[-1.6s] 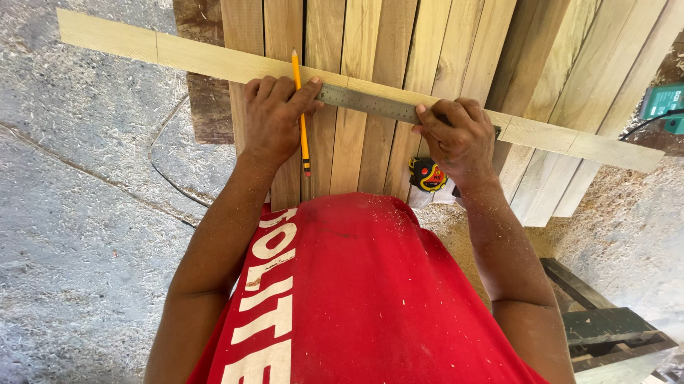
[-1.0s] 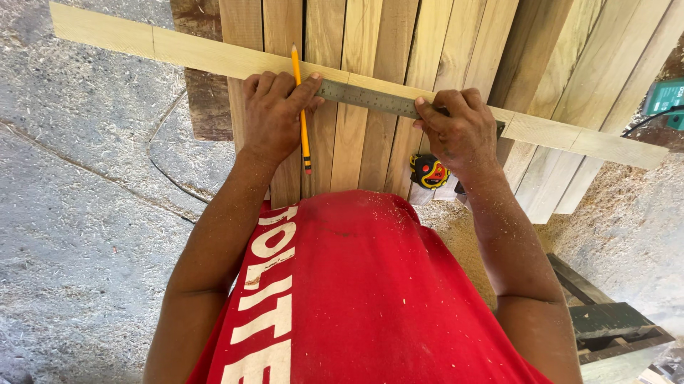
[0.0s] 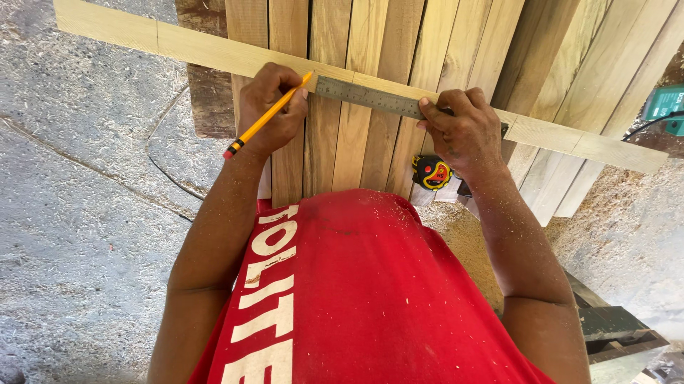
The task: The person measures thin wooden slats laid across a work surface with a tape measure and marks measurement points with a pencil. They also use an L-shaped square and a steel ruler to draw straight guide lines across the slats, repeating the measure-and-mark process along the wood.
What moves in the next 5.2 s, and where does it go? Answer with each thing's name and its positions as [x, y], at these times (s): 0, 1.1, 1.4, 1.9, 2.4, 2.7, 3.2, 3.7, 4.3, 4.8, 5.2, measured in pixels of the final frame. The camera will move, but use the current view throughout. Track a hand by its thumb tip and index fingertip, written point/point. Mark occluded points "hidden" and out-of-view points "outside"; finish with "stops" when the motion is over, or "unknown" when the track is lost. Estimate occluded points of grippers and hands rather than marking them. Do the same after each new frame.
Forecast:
yellow pencil: [268, 115] [266, 106] [320, 109] [328, 109] [327, 110] [325, 105] [310, 184] [346, 201] [312, 117] [310, 117] [333, 120]
L-shaped steel try square: [404, 106] [403, 106] [411, 111] [409, 113] [409, 113] [409, 113] [400, 113] [378, 128] [368, 132] stops
left hand: [302, 89]/[294, 86] [304, 88]/[299, 90] [359, 100]/[350, 98] [366, 102]/[358, 103] [366, 102]/[359, 104] [366, 99]/[358, 104] [350, 164]/[351, 153] [355, 185]/[347, 155] [327, 98]/[316, 69] [327, 102]/[315, 70] [357, 99]/[358, 95]
right hand: [419, 125]/[420, 102] [418, 124]/[418, 102] [416, 125]/[418, 103] [413, 130]/[415, 105] [412, 131]/[414, 106] [412, 130]/[415, 107] [414, 130]/[448, 92] [397, 81]/[430, 70] [384, 83]/[424, 74] [383, 80]/[424, 78] [389, 79]/[424, 78]

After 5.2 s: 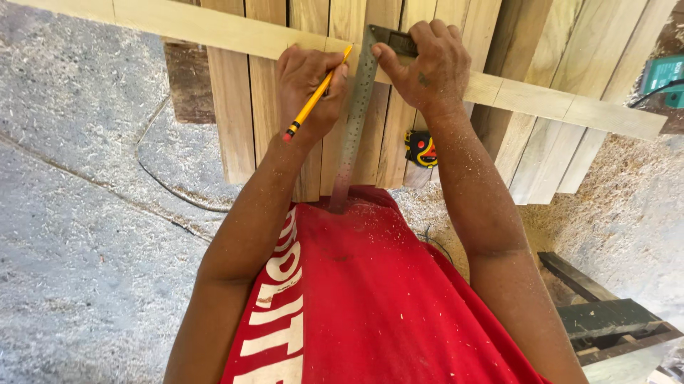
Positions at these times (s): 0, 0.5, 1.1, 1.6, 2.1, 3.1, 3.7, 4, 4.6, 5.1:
yellow pencil: [318, 93] [324, 99] [232, 65] [245, 68] [267, 80] [253, 97] [213, 179] [228, 160] [219, 229] [281, 152]
L-shaped steel try square: [357, 109] [357, 109] [360, 109] [307, 101] [304, 105] [289, 98] [283, 120] [301, 130] [280, 113] [280, 113]
black and yellow tape measure: [422, 149] [422, 149] [422, 149] [422, 149] [422, 149] [422, 149] [422, 149] [420, 141] [345, 222] [329, 191]
left hand: [342, 68]/[343, 63] [348, 74]/[349, 69] [241, 21]/[235, 8] [252, 26]/[243, 15] [282, 51]/[278, 41] [269, 78]/[271, 74] [234, 166]/[221, 148] [247, 155]/[244, 128] [236, 216]/[245, 200] [320, 160]/[325, 145]
right hand: [376, 50]/[414, 48] [375, 49]/[413, 45] [374, 43]/[413, 39] [311, 25]/[359, 23] [308, 30]/[355, 28] [291, 19]/[337, 15] [342, 125]/[356, 121] [395, 136]/[422, 118] [332, 216]/[332, 211] [315, 201]/[326, 157]

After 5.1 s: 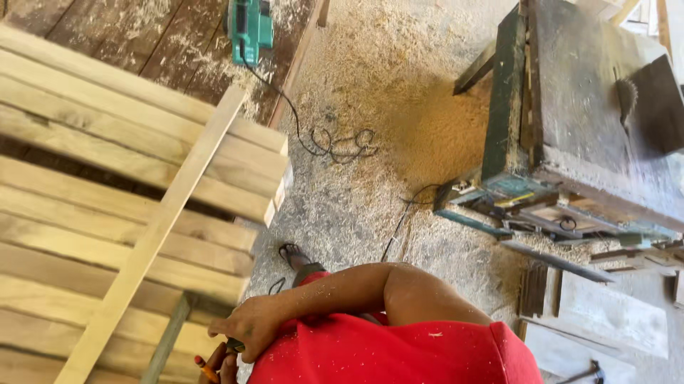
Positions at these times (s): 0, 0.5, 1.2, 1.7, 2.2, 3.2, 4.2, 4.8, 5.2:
yellow pencil: [208, 371] [213, 296] [139, 351] [133, 349] [132, 352] [124, 362] stops
black and yellow tape measure: [236, 343] [232, 272] [227, 173] [219, 174] [216, 175] [227, 177] [220, 175] [225, 177] [219, 176]
left hand: [231, 334]/[226, 323] [239, 287]/[234, 294] [150, 326]/[149, 326] [144, 326]/[148, 327] [143, 329]/[148, 329] [142, 340]/[140, 343] [141, 332]/[144, 332] stops
right hand: [247, 358]/[215, 334] [240, 276]/[226, 267] [237, 178]/[232, 175] [235, 175]/[227, 170] [232, 177]/[223, 171] [224, 184]/[218, 175] stops

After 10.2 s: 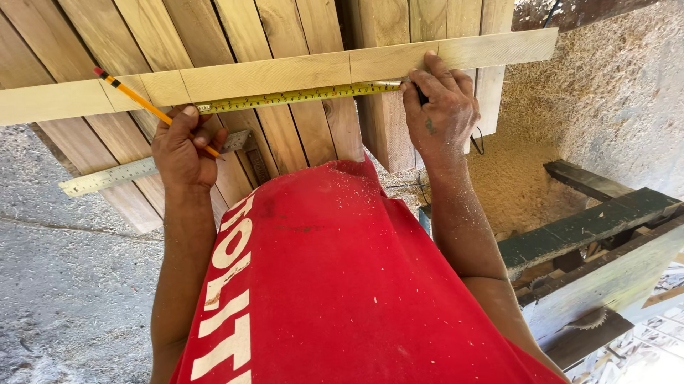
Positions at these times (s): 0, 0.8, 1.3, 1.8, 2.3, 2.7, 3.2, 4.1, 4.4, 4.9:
yellow pencil: [159, 114] [161, 114] [162, 114] [161, 113] [162, 113] [162, 113] [162, 113] [177, 109] [177, 109] [137, 128]
black and yellow tape measure: [421, 94] [420, 93] [420, 93] [420, 93] [420, 92] [420, 92] [421, 94] [423, 88] [424, 87] [381, 104]
left hand: [191, 110]/[189, 107] [190, 110]/[188, 106] [191, 110]/[189, 105] [191, 109]/[189, 106] [192, 109]/[188, 104] [191, 110]/[188, 104] [194, 108]/[193, 106] [202, 101]/[202, 98] [202, 101]/[201, 97] [164, 115]/[165, 112]
right hand: [406, 85]/[414, 74] [406, 85]/[413, 74] [405, 85]/[413, 73] [405, 85]/[413, 74] [406, 84]/[413, 73] [406, 85]/[412, 73] [408, 86]/[413, 74] [414, 86]/[417, 69] [414, 87]/[417, 69] [369, 101]/[376, 86]

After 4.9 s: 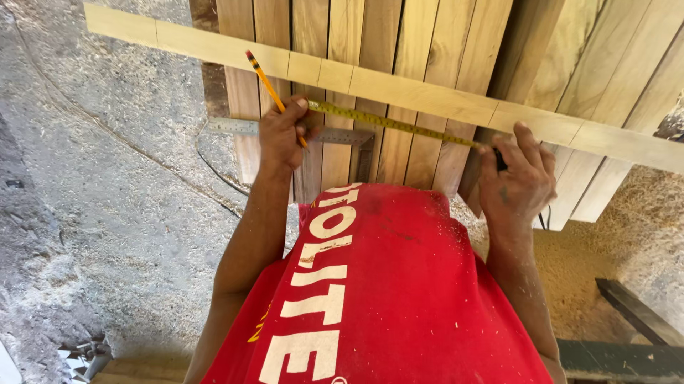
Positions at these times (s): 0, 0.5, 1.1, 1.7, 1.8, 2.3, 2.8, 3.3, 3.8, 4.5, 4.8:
yellow pencil: [278, 100] [271, 85] [272, 82] [269, 82] [268, 82] [269, 80] [264, 81] [182, 76] [143, 61] [180, 89] [167, 82]
black and yellow tape measure: [499, 158] [480, 145] [482, 139] [479, 139] [480, 139] [476, 137] [471, 153] [525, 157] [540, 151] [544, 153] [535, 153]
left hand: [303, 98]/[304, 95] [296, 88]/[297, 85] [296, 86]/[298, 87] [294, 87]/[297, 86] [293, 86]/[296, 85] [293, 81]/[294, 81] [290, 86]/[288, 87] [204, 64]/[203, 56] [158, 37]/[161, 31] [162, 39]/[166, 37] [152, 40]/[159, 40]
right hand: [485, 151]/[498, 140] [469, 137]/[478, 128] [471, 132]/[479, 124] [469, 132]/[477, 125] [468, 132]/[476, 123] [470, 133]/[474, 125] [462, 140]/[468, 134] [504, 156]/[527, 139] [523, 156]/[546, 139] [522, 144]/[542, 138] [516, 142]/[541, 137]

